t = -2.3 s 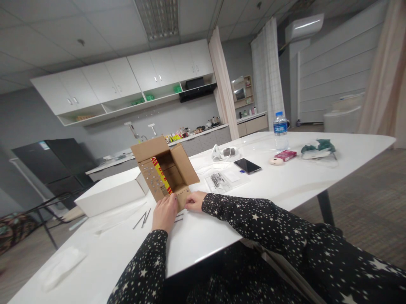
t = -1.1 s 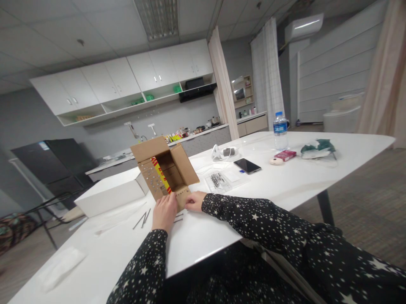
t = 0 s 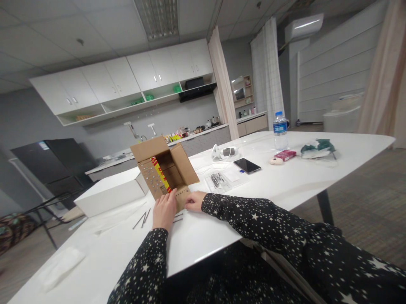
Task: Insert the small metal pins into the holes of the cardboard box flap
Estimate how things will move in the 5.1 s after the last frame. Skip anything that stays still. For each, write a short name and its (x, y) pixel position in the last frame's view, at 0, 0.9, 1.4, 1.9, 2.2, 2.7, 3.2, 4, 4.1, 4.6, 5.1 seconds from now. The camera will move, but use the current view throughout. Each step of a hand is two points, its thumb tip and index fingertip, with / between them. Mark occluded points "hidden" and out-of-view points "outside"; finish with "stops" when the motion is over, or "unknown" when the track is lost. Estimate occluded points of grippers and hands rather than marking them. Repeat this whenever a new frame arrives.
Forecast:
left hand: (174, 199)/(176, 190) (174, 199)/(176, 193) (174, 198)/(173, 196) (174, 199)/(174, 197) (176, 201)/(176, 199) (180, 209)/(180, 208) (182, 210)/(182, 209) (183, 214)/(184, 213) stops

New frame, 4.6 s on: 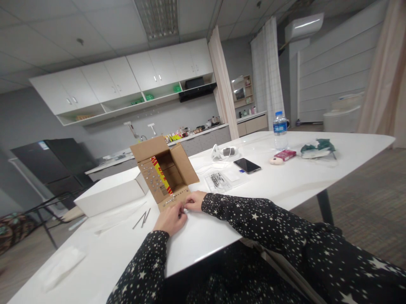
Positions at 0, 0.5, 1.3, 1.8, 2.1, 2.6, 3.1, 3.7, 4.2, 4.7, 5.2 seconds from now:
left hand: (182, 214)/(182, 214) (183, 214)/(182, 214) (182, 211)/(181, 210) (182, 205)/(182, 203) (180, 202)/(181, 199) (177, 201)/(179, 197) (177, 201)/(179, 198) (176, 200)/(176, 197) stops

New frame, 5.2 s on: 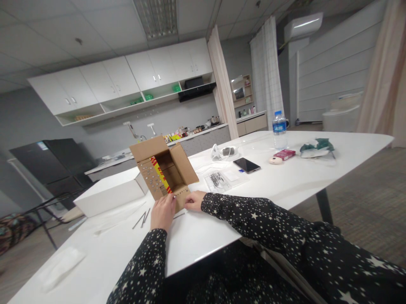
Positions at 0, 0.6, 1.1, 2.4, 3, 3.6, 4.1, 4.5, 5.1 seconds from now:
left hand: (175, 199)/(174, 198) (175, 199)/(174, 197) (175, 198)/(175, 197) (178, 196)/(178, 195) (176, 197)/(176, 195) (176, 196)/(176, 190) stops

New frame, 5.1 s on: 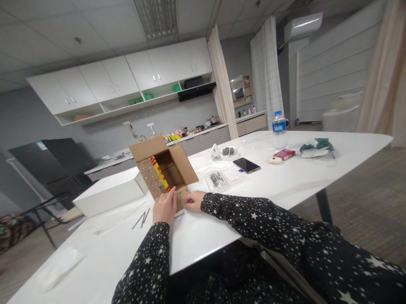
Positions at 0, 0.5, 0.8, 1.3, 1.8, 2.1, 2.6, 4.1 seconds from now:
left hand: (176, 195)/(175, 188) (176, 196)/(176, 189) (176, 196)/(175, 189) (174, 195)/(174, 195) stops
right hand: (184, 207)/(185, 208) (185, 207)/(185, 207) (185, 207)/(186, 207) (185, 208)/(186, 208) (185, 208)/(186, 208) (185, 207)/(185, 208) (185, 208)/(186, 208) (180, 218)/(182, 211)

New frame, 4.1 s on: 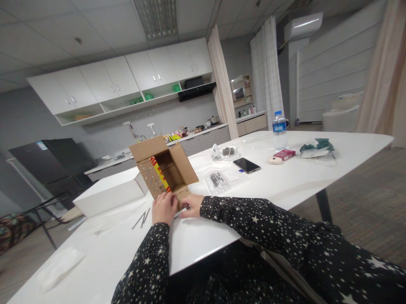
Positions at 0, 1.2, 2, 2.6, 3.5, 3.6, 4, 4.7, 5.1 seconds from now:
small metal pin: (178, 216) (179, 215) (180, 212) hidden hidden hidden hidden hidden (177, 194)
left hand: (175, 198)/(175, 198) (174, 198)/(174, 196) (177, 199)/(177, 197) (182, 204)/(184, 204) (183, 207)/(184, 209) (183, 207)/(184, 208) (184, 205)/(183, 205) (181, 200)/(183, 198) (177, 198)/(178, 196)
right hand: (180, 218)/(182, 211) (182, 216)/(182, 215) (182, 212)/(185, 207) (185, 212)/(188, 209) (187, 209)/(192, 208) (188, 209)/(193, 209) (187, 201)/(191, 202) (185, 195)/(188, 194) (183, 203)/(186, 199)

